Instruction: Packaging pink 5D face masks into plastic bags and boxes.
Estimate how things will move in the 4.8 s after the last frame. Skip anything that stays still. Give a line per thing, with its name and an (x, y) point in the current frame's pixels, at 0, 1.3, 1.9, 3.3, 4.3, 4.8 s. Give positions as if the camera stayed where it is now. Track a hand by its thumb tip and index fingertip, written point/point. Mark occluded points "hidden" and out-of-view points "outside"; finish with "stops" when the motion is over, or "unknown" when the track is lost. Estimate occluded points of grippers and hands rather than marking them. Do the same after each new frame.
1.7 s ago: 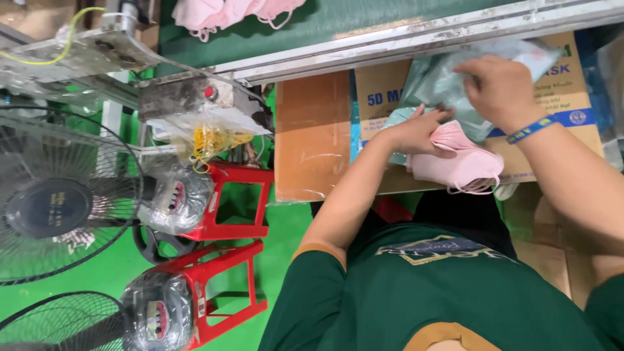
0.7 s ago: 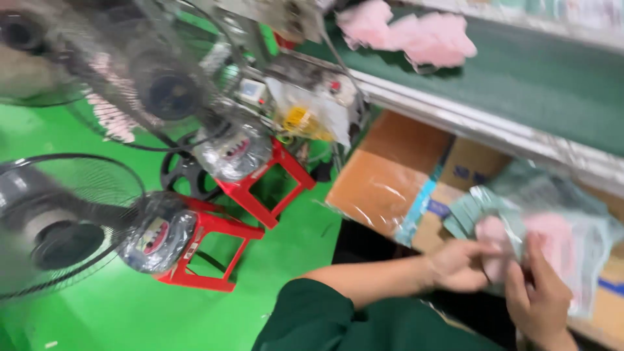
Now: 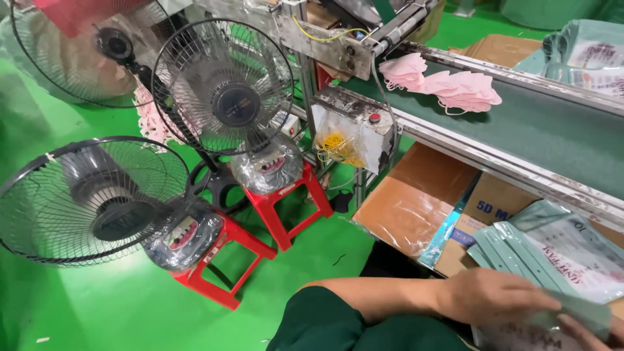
stack of pink face masks: (527, 336) outside hidden hidden hidden hidden
teal and clear plastic mask bag: (541, 324) outside hidden hidden hidden hidden
stack of pink face masks: (460, 90) (468, 87) (530, 209) (471, 235) (509, 316) (527, 308)
teal and clear plastic mask bag: (567, 252) (567, 252) (567, 252) (567, 252) (589, 264) (595, 257)
left hand: (532, 324)/(548, 314) (465, 102)/(473, 92) (515, 202)/(519, 157) (448, 254)/(455, 226) (509, 307)/(523, 304) (513, 292)/(534, 282)
right hand: (560, 327)/(556, 306) outside (529, 237)/(537, 225) (447, 260)/(448, 242) (554, 279)/(561, 278) (591, 250)/(580, 242)

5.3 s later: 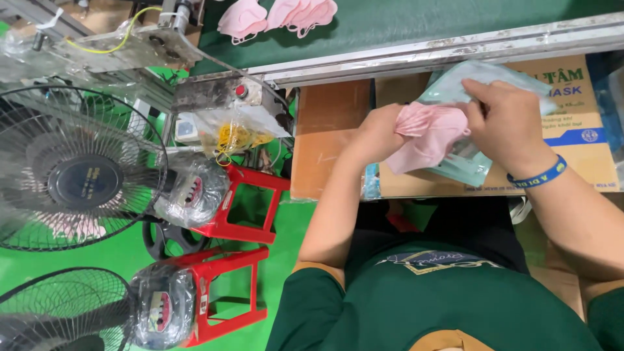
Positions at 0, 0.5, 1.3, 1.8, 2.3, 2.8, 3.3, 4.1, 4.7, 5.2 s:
stack of pink face masks: (429, 135) (456, 92) (455, 192) (462, 167) outside outside hidden hidden hidden hidden
teal and clear plastic mask bag: (487, 98) (489, 87) (454, 175) (461, 155) outside stops
stack of pink face masks: (300, 13) (300, 13) hidden hidden outside (356, 0) (380, 133) (347, 166) (367, 146) (390, 186)
left hand: (416, 130)/(418, 116) (427, 123)/(428, 112) (434, 167)/(428, 135) (428, 140)/(430, 132) (320, 23)/outside (339, 3)/outside (371, 159)/(349, 110) (345, 185)/(329, 150) (347, 189)/(330, 147) (371, 180)/(373, 139)
right hand: (467, 105)/(466, 90) (426, 140)/(429, 102) (462, 161)/(456, 150) (489, 152)/(479, 142) (550, 123)/(546, 120) (437, 105)/(452, 66) (390, 151)/(393, 132) (361, 182)/(348, 154) (356, 179)/(340, 158) (446, 135)/(454, 128)

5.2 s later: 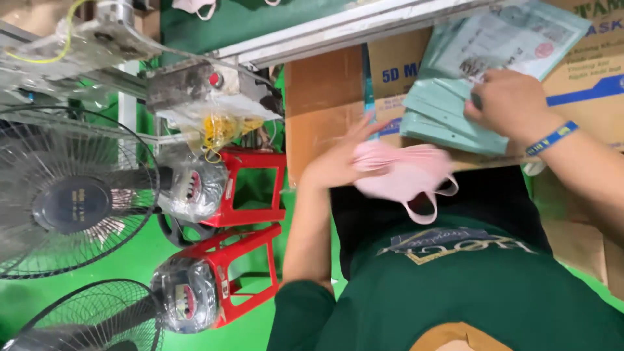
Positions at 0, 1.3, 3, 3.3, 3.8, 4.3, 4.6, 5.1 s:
stack of pink face masks: (405, 171) (461, 103) outside stops
teal and clear plastic mask bag: (502, 59) (449, 111) outside stops
stack of pink face masks: hidden hidden outside outside (375, 124) (343, 150) (357, 140) (357, 161)
left hand: (384, 171)/(383, 123) (416, 149)/(436, 120) outside outside (362, 154)/(335, 112) (359, 165)/(334, 127) (364, 162)/(345, 132) (353, 163)/(352, 137)
right hand: (467, 107)/(476, 98) (429, 175)/(415, 151) (538, 12)/outside (422, 81)/outside (391, 145)/(388, 102) (348, 170)/(335, 139) (367, 160)/(356, 143) (460, 102)/(461, 88)

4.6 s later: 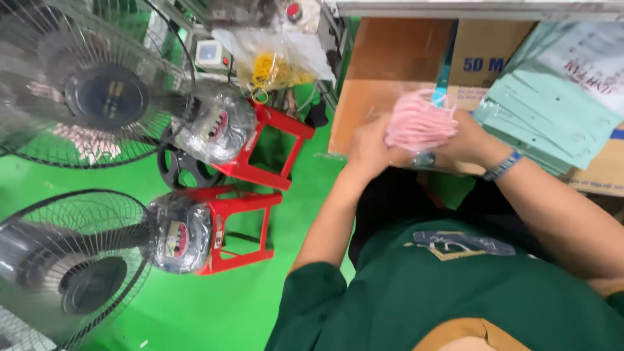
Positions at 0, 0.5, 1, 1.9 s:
stack of pink face masks: (421, 122) (410, 145) (534, 165) (540, 80)
teal and clear plastic mask bag: (580, 78) (580, 78) (609, 67) outside
left hand: (410, 148)/(400, 114) (407, 145)/(410, 120) (530, 163)/(531, 123) (530, 86)/(527, 76)
right hand: (418, 147)/(413, 127) (535, 112)/(539, 99) (586, 84)/(593, 86) (565, 89)/(580, 53)

